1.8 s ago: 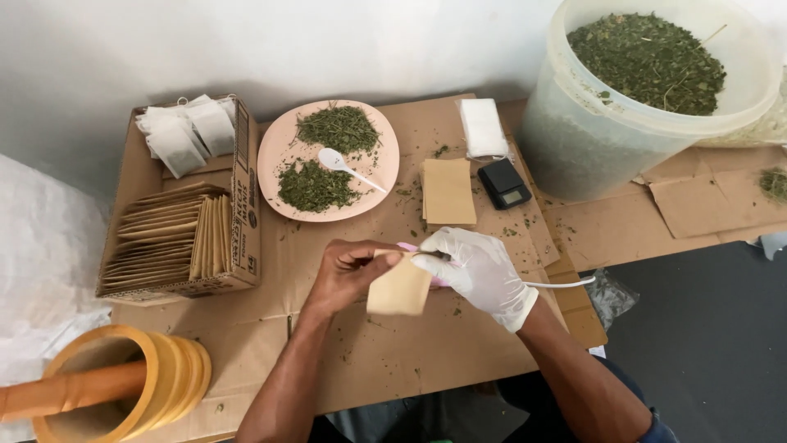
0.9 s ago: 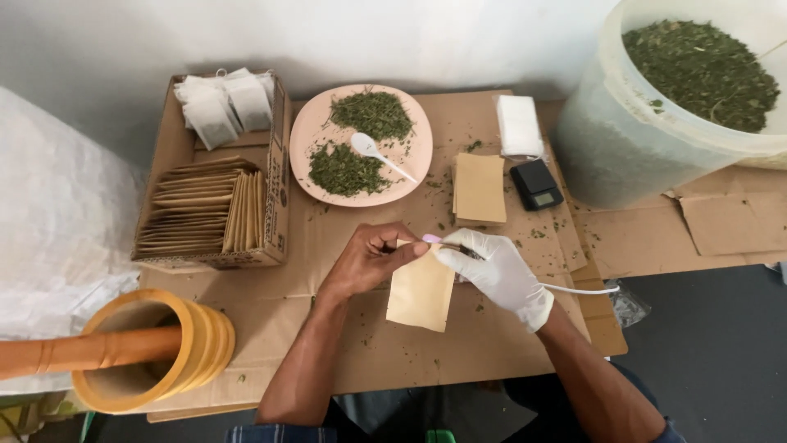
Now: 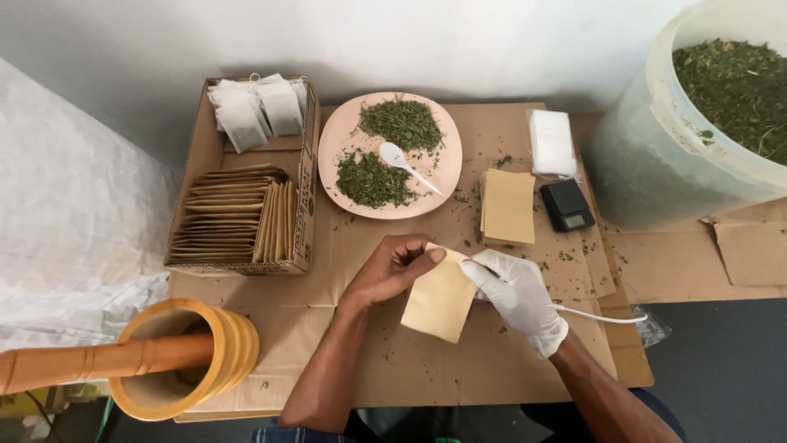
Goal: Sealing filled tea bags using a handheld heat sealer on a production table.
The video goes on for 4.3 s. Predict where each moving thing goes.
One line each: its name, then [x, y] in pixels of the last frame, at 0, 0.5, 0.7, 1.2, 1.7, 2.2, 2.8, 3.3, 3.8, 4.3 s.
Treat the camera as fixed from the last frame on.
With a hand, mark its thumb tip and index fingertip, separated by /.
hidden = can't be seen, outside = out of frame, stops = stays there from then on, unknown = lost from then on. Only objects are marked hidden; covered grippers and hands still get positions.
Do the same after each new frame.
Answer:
brown paper sachet: [440, 295] [439, 255] [427, 246] [422, 244] [442, 265] [449, 271] [450, 279] [450, 283] stops
pink handheld heat sealer: [478, 293] [478, 293] [491, 283] [498, 272] [496, 263] [488, 262] stops
left hand: [438, 254]/[438, 264] [433, 277]/[443, 249] [417, 267]/[425, 240] [415, 265]/[422, 240] [434, 282]/[444, 263] [447, 287]/[459, 270] [453, 273]/[460, 238] [456, 269]/[461, 243] [461, 267]/[466, 241] [463, 268]/[470, 240]
right hand: [463, 265]/[464, 272] [481, 253]/[485, 233] [493, 304]/[502, 257] [490, 295]/[494, 263] [483, 284]/[491, 239] [480, 277]/[485, 241] [479, 280]/[481, 250] [481, 280]/[479, 253] [486, 276]/[480, 246] [485, 275]/[480, 246]

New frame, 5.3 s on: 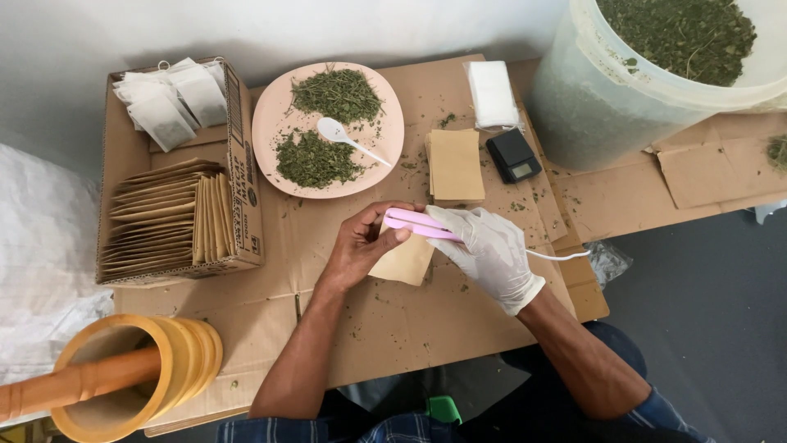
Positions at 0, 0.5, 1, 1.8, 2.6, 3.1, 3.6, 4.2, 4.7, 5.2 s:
pink handheld heat sealer: [432, 226] [433, 228] [436, 225] [442, 224] [447, 231] [450, 234] [445, 223] stops
left hand: [412, 233]/[415, 204] [413, 234]/[414, 205] [409, 235]/[407, 200] [392, 222]/[401, 214] [395, 224]/[399, 223] [397, 225]/[401, 227] [395, 222]/[399, 222] [395, 222]/[401, 217] stops
right hand: [435, 234]/[428, 209] [437, 241]/[433, 217] [430, 240]/[431, 210] [444, 233]/[436, 216] [451, 231]/[433, 229] [451, 232]/[434, 242] [441, 236]/[445, 205] [448, 233]/[446, 203] stops

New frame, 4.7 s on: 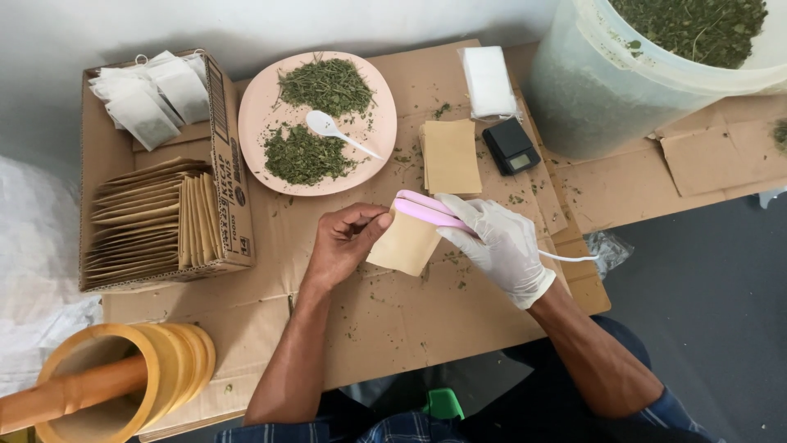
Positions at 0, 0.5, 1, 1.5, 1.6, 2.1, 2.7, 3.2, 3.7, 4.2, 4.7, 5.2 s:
brown paper sachet: [405, 241] [405, 240] [404, 239] [385, 211] [369, 200] [341, 184] [345, 188] [359, 188] [366, 188] [405, 216] [415, 231] [152, 84]
pink handheld heat sealer: [440, 214] [440, 214] [440, 215] [480, 186] [485, 184] [435, 230] stops
left hand: [388, 218]/[395, 212] [388, 218]/[395, 212] [386, 217]/[394, 211] [356, 202]/[360, 199] [337, 190]/[340, 188] [304, 182]/[309, 179] [308, 182]/[312, 179] [319, 187]/[322, 181] [329, 190]/[331, 183] [389, 213]/[395, 193] [380, 225]/[394, 229] [97, 68]/[108, 59]
right hand: [444, 227]/[439, 197] [444, 227]/[440, 197] [443, 229]/[441, 196] [472, 207]/[485, 161] [476, 206]/[493, 155] [436, 254]/[432, 212] [423, 247]/[422, 216] [389, 200]/[391, 183] [398, 198]/[402, 191] [421, 209]/[425, 203] [423, 221]/[426, 216] [467, 201]/[460, 182]

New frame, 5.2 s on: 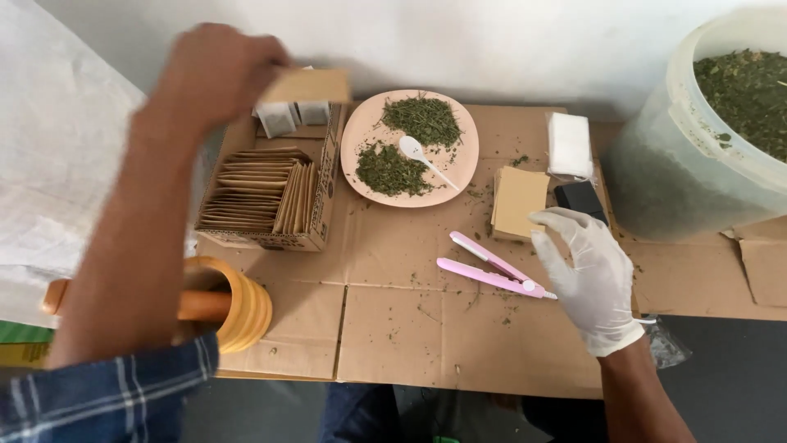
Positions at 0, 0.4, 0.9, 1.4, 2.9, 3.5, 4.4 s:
brown paper sachet: [307, 86] [270, 113] [273, 139] [272, 144] hidden hidden hidden
left hand: [278, 67]/[284, 63] [240, 94]/[245, 100] [250, 129]/[255, 124] [243, 144]/[249, 140] [294, 131]/[294, 141] [266, 118]/[262, 126] [271, 116]/[247, 104]
right hand: [538, 234]/[534, 218] [534, 237]/[528, 223] [523, 235]/[526, 223] [520, 239]/[524, 227] [518, 241]/[520, 228] [524, 240]/[524, 228] [531, 239]/[525, 229]

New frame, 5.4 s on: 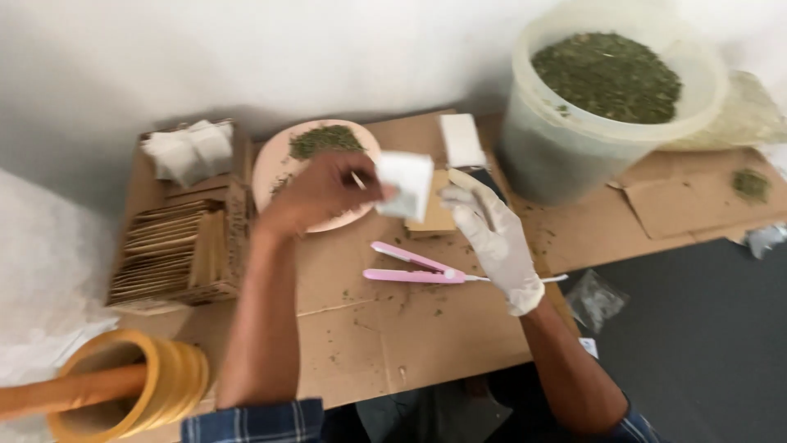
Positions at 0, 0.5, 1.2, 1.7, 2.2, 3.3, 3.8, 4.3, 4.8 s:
pink handheld heat sealer: [414, 267] [414, 267] [414, 267] [414, 267] [414, 267] [405, 259] [456, 221] [426, 251] [422, 254]
white filled tea bag with string: [405, 186] [437, 221] [437, 230] [440, 227] [420, 234] [339, 221] [335, 228] [392, 261] [391, 268]
left hand: [385, 193]/[386, 185] [423, 214]/[417, 198] [389, 214]/[393, 211] [398, 281]/[400, 269] [416, 257]/[378, 194] [344, 239]/[297, 182] [341, 244]/[295, 187] [391, 276]/[372, 217] [392, 277]/[378, 221]
right hand: [456, 210]/[454, 176] [452, 212]/[451, 208] [449, 217]/[447, 218] [450, 206]/[448, 207] [433, 214]/[432, 219] [409, 289]/[414, 245] [450, 248]/[460, 211] [418, 272]/[427, 236] [417, 271]/[422, 243]

